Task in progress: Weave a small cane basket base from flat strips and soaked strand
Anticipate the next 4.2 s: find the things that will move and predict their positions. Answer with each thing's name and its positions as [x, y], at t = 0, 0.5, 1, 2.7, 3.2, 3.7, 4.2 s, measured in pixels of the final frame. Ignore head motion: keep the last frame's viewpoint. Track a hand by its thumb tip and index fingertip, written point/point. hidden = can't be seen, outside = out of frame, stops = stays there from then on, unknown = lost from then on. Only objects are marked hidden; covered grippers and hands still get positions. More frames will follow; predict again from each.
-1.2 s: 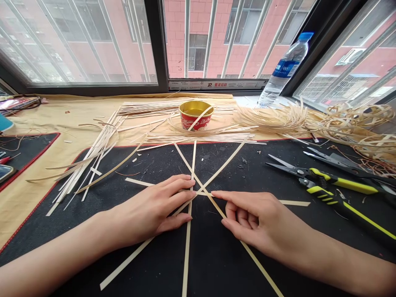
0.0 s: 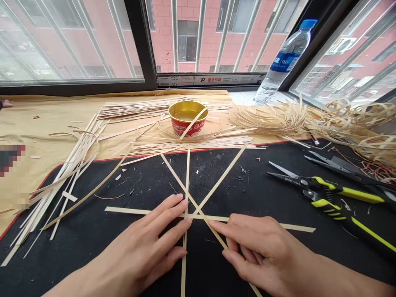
flat cane strip: [215, 233] [219, 239] stops
flat cane strip: [202, 217] [211, 219] [211, 223] [206, 235] stops
flat cane strip: [113, 172] [113, 172] [113, 172] [107, 173] [216, 185] [235, 201] [235, 206]
left hand: [178, 246]/[194, 224] [188, 259]/[200, 226] [183, 258]/[198, 228] [198, 252]/[205, 222] [195, 245]/[202, 218] [195, 243]/[204, 221] [191, 240]/[210, 226]
right hand: [226, 248]/[214, 248] [240, 221]/[225, 217] [238, 230]/[222, 231] [88, 181]/[97, 193] [198, 218]/[202, 178] [233, 222]/[233, 208] [232, 227]/[230, 215]

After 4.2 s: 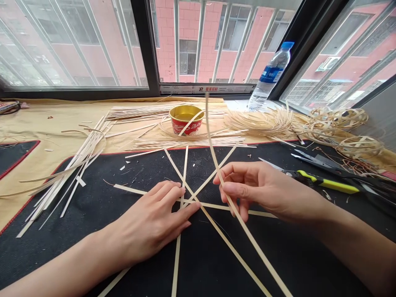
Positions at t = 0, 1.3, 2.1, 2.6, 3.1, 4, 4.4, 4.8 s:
flat cane strip: [226, 192] [204, 179] [203, 174] [202, 176] [198, 177] [194, 181] [194, 183] [191, 185]
left hand: [185, 217]/[202, 206] [182, 207]/[188, 204] [183, 205]/[190, 181] [181, 205]/[191, 183] [181, 203]/[190, 182] [182, 204]/[188, 188] stops
right hand: [216, 191]/[218, 190] [201, 176]/[197, 168] [202, 174]/[197, 167] [201, 175]/[191, 168] [200, 180]/[188, 175] [199, 183]/[189, 184] [199, 183]/[187, 184] [198, 186]/[187, 189]

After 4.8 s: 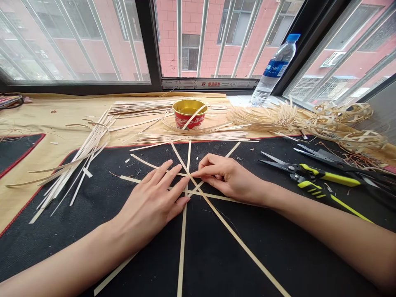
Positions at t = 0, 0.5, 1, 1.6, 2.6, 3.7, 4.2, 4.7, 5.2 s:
flat cane strip: [195, 176] [195, 177] [196, 178] [195, 178] [196, 179] [197, 182] stops
left hand: [185, 194]/[190, 177] [182, 192]/[180, 176] [186, 193]/[187, 174] [181, 205]/[198, 186] [183, 193]/[190, 171] [187, 197]/[185, 199] [188, 197]/[184, 193] [181, 192]/[180, 195] [181, 189]/[187, 188]
right hand: [202, 177]/[191, 180] [203, 179]/[193, 182] [208, 182]/[184, 182] [204, 183]/[182, 180] [209, 178]/[204, 177] [212, 179]/[210, 184] [211, 181]/[206, 184] [211, 181]/[207, 185] [210, 195]/[206, 186]

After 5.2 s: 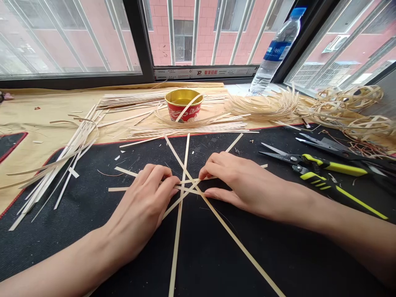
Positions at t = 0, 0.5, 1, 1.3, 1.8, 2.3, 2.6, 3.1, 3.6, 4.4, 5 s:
left hand: [174, 188]/[181, 186] [177, 185]/[181, 188] [168, 176]/[173, 174] [161, 150]/[168, 142] [197, 147]/[197, 145] [180, 138]/[176, 109] [182, 154]/[187, 129] [185, 201]/[192, 178] [184, 199]/[192, 180] [189, 201]/[189, 167] [188, 202]/[194, 168]
right hand: [207, 192]/[202, 183] [209, 192]/[205, 185] [199, 205]/[183, 195] [199, 203]/[181, 190] [205, 208]/[189, 195] [203, 207]/[188, 194] [202, 207]/[188, 196] [208, 197]/[196, 196] [214, 222]/[218, 206] [220, 216]/[220, 210] [219, 218]/[218, 208]

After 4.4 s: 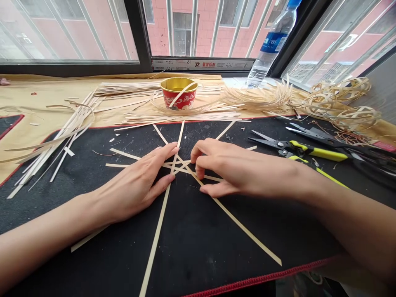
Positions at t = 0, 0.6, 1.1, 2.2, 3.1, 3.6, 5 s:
flat cane strip: [187, 172] [187, 172] [180, 167] [182, 169] [183, 169] [182, 170] [186, 173]
left hand: [175, 178]/[178, 148] [174, 178]/[181, 147] [143, 160]/[146, 163] [140, 167]/[148, 178] [147, 166]/[152, 174] [148, 167]/[159, 168] [167, 174]/[196, 171]
right hand: [204, 191]/[204, 185] [202, 192]/[202, 184] [210, 157]/[206, 166] [203, 155]/[198, 161] [203, 154]/[199, 161] [213, 168]/[220, 176] [239, 118]/[235, 115]

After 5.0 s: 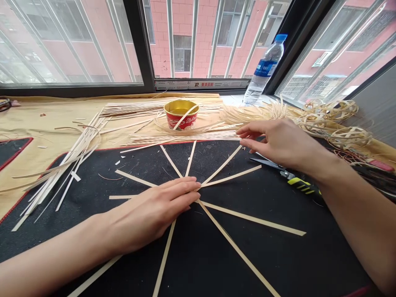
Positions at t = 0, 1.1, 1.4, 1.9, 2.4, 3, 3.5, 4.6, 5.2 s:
left hand: [176, 202]/[205, 198] [185, 200]/[203, 195] [197, 219]/[207, 195] [215, 254]/[215, 200] [221, 261]/[217, 200] [220, 261]/[216, 200] [222, 262]/[217, 200] [176, 204]/[189, 174] [186, 206]/[187, 187]
right hand: [243, 142]/[238, 138] [232, 152]/[232, 150] [232, 153]/[232, 150] [232, 154]/[231, 150] [229, 153]/[230, 149] [230, 155]/[235, 150] [229, 153]/[237, 147] [233, 152]/[236, 152] [231, 149]/[232, 149]

